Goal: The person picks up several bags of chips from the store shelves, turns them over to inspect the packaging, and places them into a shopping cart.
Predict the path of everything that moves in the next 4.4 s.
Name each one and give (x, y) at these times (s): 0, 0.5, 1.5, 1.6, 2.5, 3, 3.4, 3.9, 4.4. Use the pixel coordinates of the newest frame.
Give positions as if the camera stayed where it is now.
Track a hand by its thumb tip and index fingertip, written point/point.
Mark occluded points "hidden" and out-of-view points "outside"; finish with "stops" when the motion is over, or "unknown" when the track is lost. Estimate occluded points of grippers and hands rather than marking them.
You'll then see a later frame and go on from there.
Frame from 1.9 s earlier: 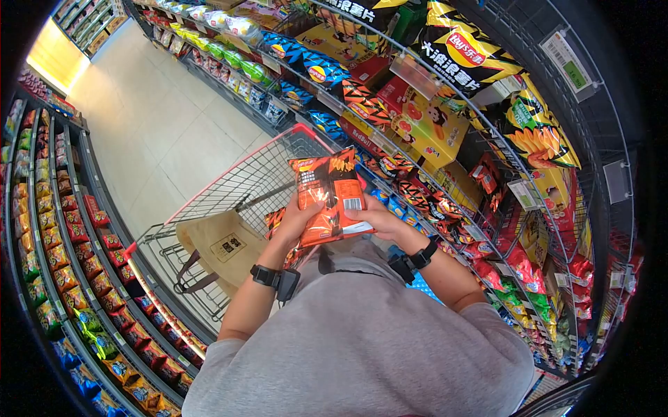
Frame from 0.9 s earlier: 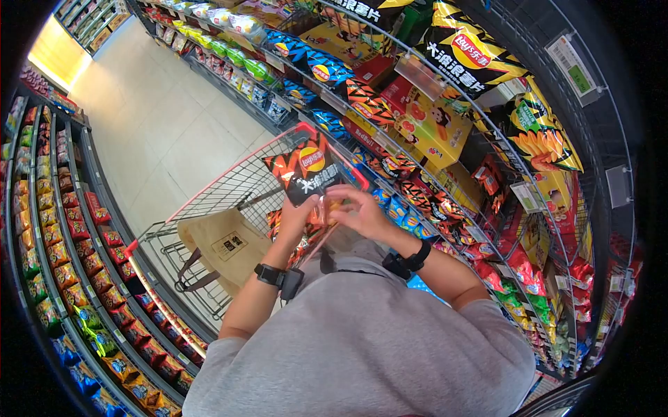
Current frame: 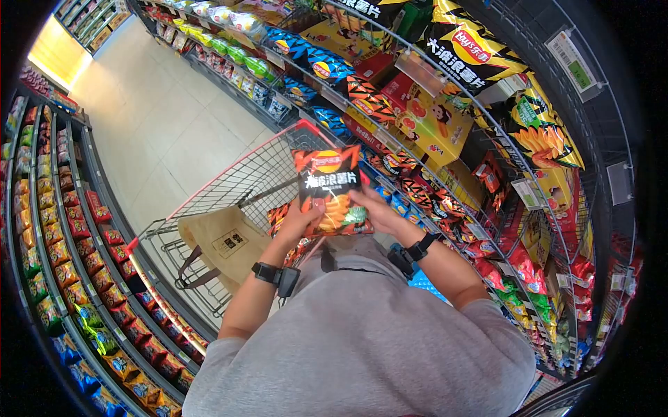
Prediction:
orange and black Lay's chip bag: (331, 192) (312, 201) (288, 208) (288, 210) (307, 211) stops
orange and black Lay's chip bag: (371, 101) (371, 101) (375, 102) (382, 107) (439, 242) (452, 250) (448, 243) (446, 245) (444, 255)
left hand: (323, 207)/(318, 195) (305, 209)/(302, 208) (289, 234)/(287, 229) (289, 232)/(288, 227) (425, 242)/(422, 209) (442, 242)/(437, 217) (442, 229)/(436, 212) (440, 229)/(433, 211) (437, 242)/(430, 222)
right hand: (351, 193)/(344, 184) (338, 213)/(337, 201) (398, 115)/(401, 112) (408, 122)/(409, 120) (451, 245)/(449, 228) (451, 254)/(450, 238) (453, 247)/(444, 231) (450, 243)/(443, 230) (453, 251)/(442, 243)

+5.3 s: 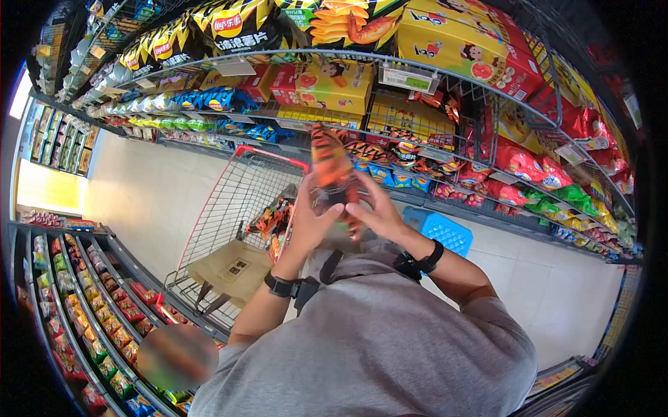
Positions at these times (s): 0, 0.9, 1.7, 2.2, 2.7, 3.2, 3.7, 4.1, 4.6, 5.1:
orange and black Lay's chip bag: (334, 179) (335, 223) (333, 200) (310, 194) (222, 196) (194, 206) (194, 205) (166, 195) stops
blue and black Lay's chip bag: (224, 100) (224, 100) (224, 100) (224, 100) (224, 100) (224, 100) (224, 100) (229, 98) (211, 140) (209, 200)
left hand: (338, 199)/(321, 178) (336, 226)/(330, 200) (322, 203)/(322, 197) (308, 205)/(305, 195) (261, 214)/(253, 209) (245, 228)/(253, 228) (233, 232)/(233, 230) (229, 231)/(234, 229) (210, 217)/(212, 208) (180, 201)/(178, 184)
right hand: (348, 206)/(351, 172) (374, 177)/(359, 170) (349, 199)/(341, 196) (334, 203)/(329, 193) (270, 227)/(266, 210) (258, 223)/(269, 214) (227, 150)/(231, 136) (223, 98)/(226, 95) (192, 122)/(193, 120) (188, 166)/(192, 156)

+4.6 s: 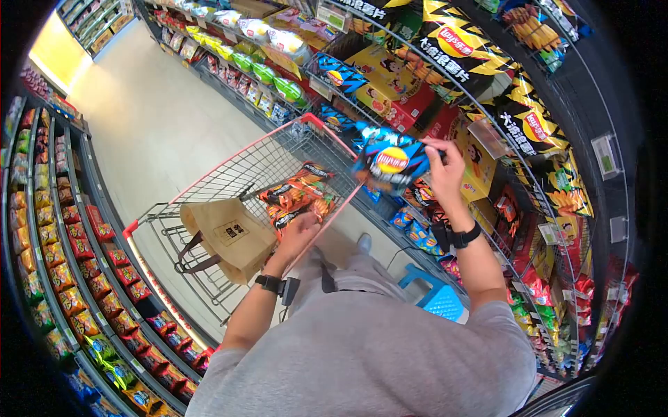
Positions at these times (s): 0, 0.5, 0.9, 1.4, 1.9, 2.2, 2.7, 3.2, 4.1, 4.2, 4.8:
blue and black Lay's chip bag: (390, 160) (352, 223) (349, 219) (348, 222) (339, 200) (348, 228) (355, 227) (369, 210) (361, 190) (341, 183) (302, 195)
left hand: (316, 229)/(313, 215) (354, 227)/(340, 192) (343, 203)/(336, 191) (344, 198)/(332, 185) (353, 213)/(334, 183) (346, 227)/(339, 209) (351, 222)/(345, 209) (383, 205)/(367, 196) (384, 193)/(365, 185) (371, 184)/(351, 178) (299, 182)/(293, 185)
right hand: (427, 149)/(428, 146) (393, 193)/(393, 180) (368, 220)/(368, 204) (367, 220)/(367, 205) (361, 222)/(362, 195) (380, 205)/(377, 187) (392, 196)/(380, 189) (404, 188)/(391, 190) (394, 190)/(392, 170) (384, 193)/(378, 167) (322, 186)/(324, 173)

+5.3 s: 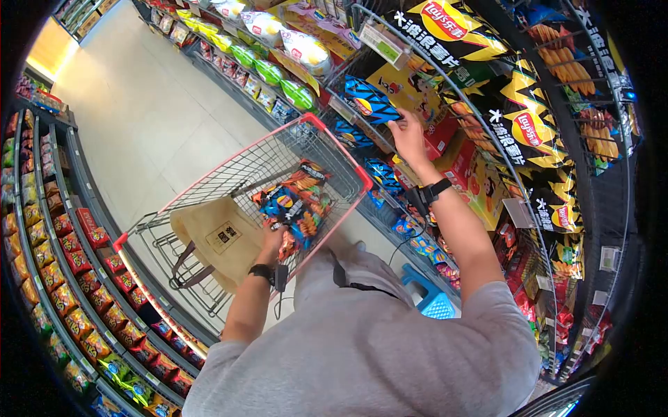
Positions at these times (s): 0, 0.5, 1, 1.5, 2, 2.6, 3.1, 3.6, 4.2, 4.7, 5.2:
blue and black Lay's chip bag: (288, 208) (286, 207) (271, 194) stops
blue and black Lay's chip bag: (371, 102) (401, 148) (439, 286) (453, 287) (453, 280) (443, 281) (444, 298) (434, 291) (419, 285) (401, 257) (323, 218)
left hand: (286, 226)/(276, 220) (313, 219)/(299, 201) (455, 291)/(457, 275) (470, 296)/(466, 277) (469, 298)/(468, 279) (463, 305)/(458, 287) (462, 325)/(462, 300) (460, 309)/(453, 298) (447, 303)/(439, 293) (401, 286)/(394, 267) (338, 244)/(333, 238)
right hand: (393, 122)/(400, 111) (451, 166)/(452, 163) (488, 282)/(489, 278) (482, 303)/(481, 292) (481, 304)/(477, 289) (464, 331)/(478, 309) (483, 315)/(480, 311) (472, 312)/(462, 302) (461, 302)/(447, 297) (431, 279)/(432, 265) (363, 245)/(372, 227)

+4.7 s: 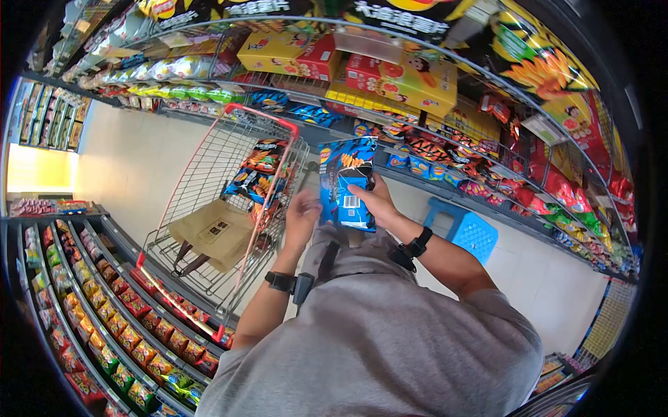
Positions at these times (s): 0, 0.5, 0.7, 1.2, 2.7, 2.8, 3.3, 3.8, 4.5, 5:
blue and black Lay's chip bag: (348, 183) (263, 179) (263, 185) (264, 172) (248, 167) stops
large yellow and black Lay's chip bag: (534, 60) (534, 60) (534, 60) (534, 60) (545, 65) (560, 70) (561, 126) (293, 155) (263, 169) (279, 165)
left hand: (321, 207)/(311, 190) (253, 189)/(254, 188) (239, 187)/(246, 186) (238, 175)/(244, 178) (548, 88)/(544, 12) (557, 100)/(561, 21) (507, 201)/(543, 32) (241, 131)/(243, 119) (227, 174)/(229, 154) (243, 162)/(249, 151)
right hand: (351, 186)/(358, 173) (265, 180)/(266, 161) (265, 184)/(267, 173) (295, 163)/(293, 156) (586, 92)/(591, 82) (595, 106)/(600, 94) (618, 219)/(630, 180) (314, 172)/(331, 110) (262, 165)/(273, 150) (276, 166)/(295, 141)

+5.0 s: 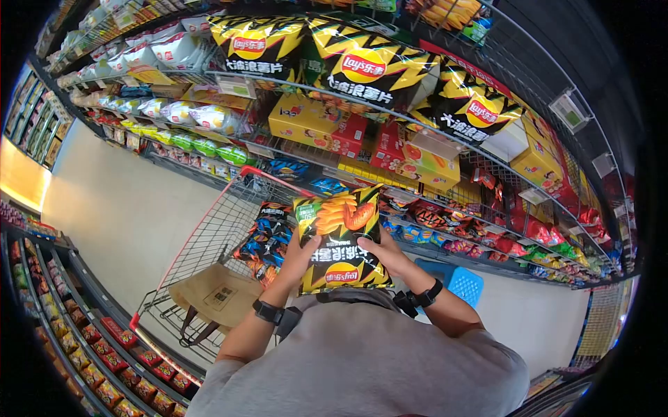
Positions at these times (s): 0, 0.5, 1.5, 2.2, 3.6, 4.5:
large yellow and black Lay's chip bag: (340, 240) (340, 236) (329, 243) (332, 233) (329, 229) (274, 245)
left hand: (318, 236)/(314, 225) (311, 233)/(307, 217) (308, 246)/(310, 229) (322, 254)/(307, 224) (304, 241)/(291, 227) (255, 252)/(263, 253)
right hand: (359, 241)/(362, 218) (357, 237)/(357, 221) (357, 232)/(353, 210) (352, 237)/(360, 207) (340, 232)/(342, 216) (298, 254)/(299, 245)

